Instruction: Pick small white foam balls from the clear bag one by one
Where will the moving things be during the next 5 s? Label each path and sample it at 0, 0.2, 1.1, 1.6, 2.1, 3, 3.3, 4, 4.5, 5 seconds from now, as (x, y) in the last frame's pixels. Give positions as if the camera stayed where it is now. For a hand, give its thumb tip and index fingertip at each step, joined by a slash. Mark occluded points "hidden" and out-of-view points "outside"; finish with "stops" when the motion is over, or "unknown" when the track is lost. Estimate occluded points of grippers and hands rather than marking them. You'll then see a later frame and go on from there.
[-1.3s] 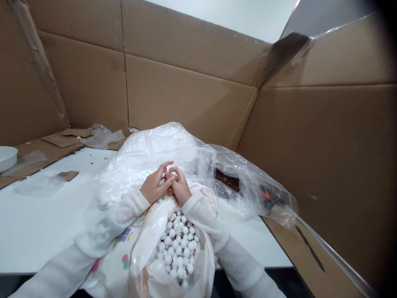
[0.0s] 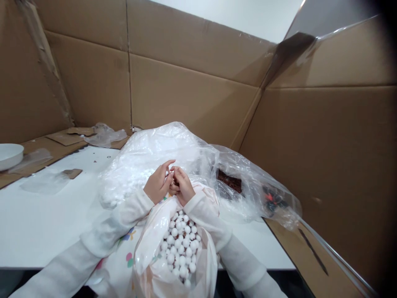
small white foam ball: hidden hidden hidden hidden (164, 168) (171, 168) stops
left hand: (172, 173)/(174, 161) (171, 174)/(173, 160) (165, 166)/(169, 166) (165, 174)/(165, 171) (168, 169)/(167, 168) (170, 170)/(170, 169) (172, 172)/(171, 172) (171, 174)/(169, 174) (171, 173)/(171, 173) (172, 172)/(173, 168)
right hand: (174, 168)/(172, 171) (177, 167)/(174, 170) (176, 177)/(177, 167) (178, 170)/(177, 165) (179, 168)/(178, 172) (177, 168)/(176, 169) (177, 168)/(175, 170) stops

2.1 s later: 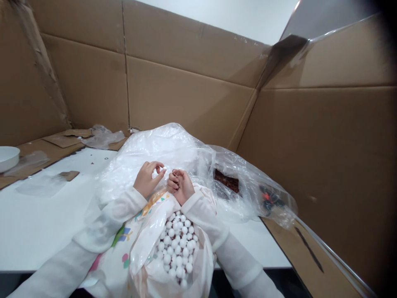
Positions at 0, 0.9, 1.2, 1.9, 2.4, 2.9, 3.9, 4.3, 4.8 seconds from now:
small white foam ball: (161, 169) (168, 169) (168, 171) (169, 172) (169, 172) (168, 171) (168, 172) (166, 172) hidden
right hand: (177, 169)/(176, 173) (174, 168)/(173, 170) (174, 169)/(172, 171) (172, 170)/(172, 170) (171, 170)/(174, 170) (172, 171)/(172, 170) (177, 177)/(177, 167) (174, 175)/(176, 166) (174, 173)/(176, 165)

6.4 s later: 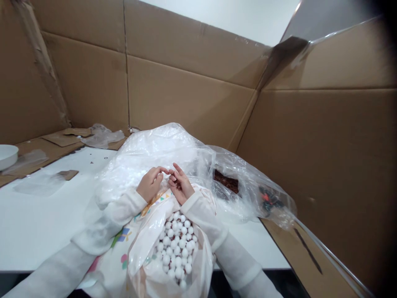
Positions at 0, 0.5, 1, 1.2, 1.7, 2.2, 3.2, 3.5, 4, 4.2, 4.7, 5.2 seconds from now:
left hand: (164, 174)/(169, 174) (169, 177)/(167, 174) (170, 178)/(167, 176) (170, 178)/(166, 177) (170, 177)/(165, 178) (171, 179)/(165, 177) (170, 176)/(166, 175) (168, 175)/(166, 173) (168, 177)/(167, 175) (168, 177)/(165, 177) stops
right hand: (173, 172)/(175, 164) (173, 172)/(177, 163) (172, 173)/(174, 163) (171, 173)/(173, 163) (169, 175)/(170, 166) (172, 170)/(170, 166) (171, 174)/(173, 165) (171, 173)/(174, 165) (170, 175)/(174, 166) (170, 175)/(173, 165) (169, 178)/(169, 164) (170, 179)/(168, 166)

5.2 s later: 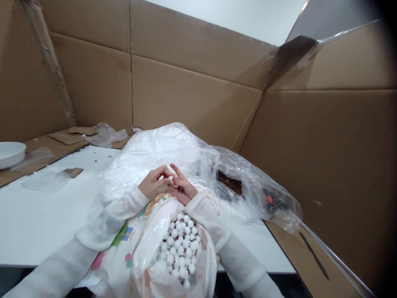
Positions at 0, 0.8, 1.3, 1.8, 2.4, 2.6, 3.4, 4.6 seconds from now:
left hand: (174, 179)/(169, 179) (173, 176)/(174, 171) (175, 180)/(167, 176) (174, 179)/(167, 178) (171, 178)/(178, 182) (160, 167)/(162, 168) (172, 176)/(171, 172) (171, 173)/(171, 171)
right hand: (174, 179)/(172, 166) (174, 172)/(174, 165) (174, 173)/(176, 165) (174, 173)/(176, 166) (176, 174)/(178, 166) (175, 174)/(178, 166) (176, 173)/(179, 166) (174, 169)/(170, 174)

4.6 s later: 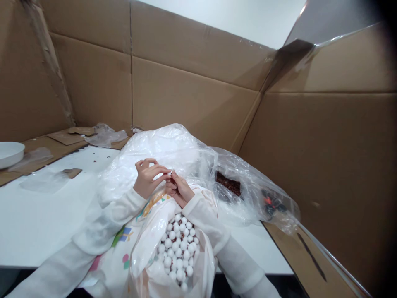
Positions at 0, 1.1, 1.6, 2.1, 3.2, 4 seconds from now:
left hand: (169, 174)/(170, 172) (159, 167)/(162, 166) (158, 175)/(159, 174) (168, 171)/(169, 169) (171, 178)/(169, 176) (170, 177)/(167, 179)
right hand: (172, 170)/(168, 175) (170, 184)/(171, 170) (169, 175)/(171, 170) (179, 167)/(177, 177) (176, 170)/(179, 179) (175, 171)/(177, 179)

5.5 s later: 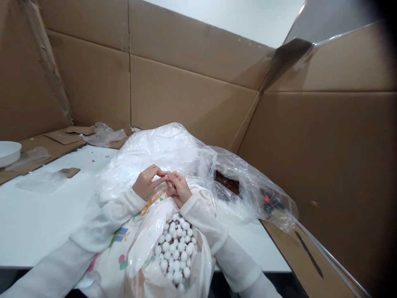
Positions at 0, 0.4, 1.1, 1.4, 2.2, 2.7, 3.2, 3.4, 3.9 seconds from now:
left hand: (167, 177)/(165, 177) (167, 175)/(166, 172) (166, 176)/(166, 173) (166, 177)/(166, 174) (167, 176)/(165, 176) (167, 175)/(167, 175) (166, 172)/(168, 165) (170, 178)/(171, 176) (175, 198)/(181, 193)
right hand: (169, 172)/(170, 179) (176, 168)/(172, 173) (173, 172)/(173, 175) (174, 173)/(173, 175) (172, 174)/(172, 177) (172, 173)/(172, 178) (174, 170)/(172, 168) (182, 172)/(181, 169) (177, 177)/(179, 168)

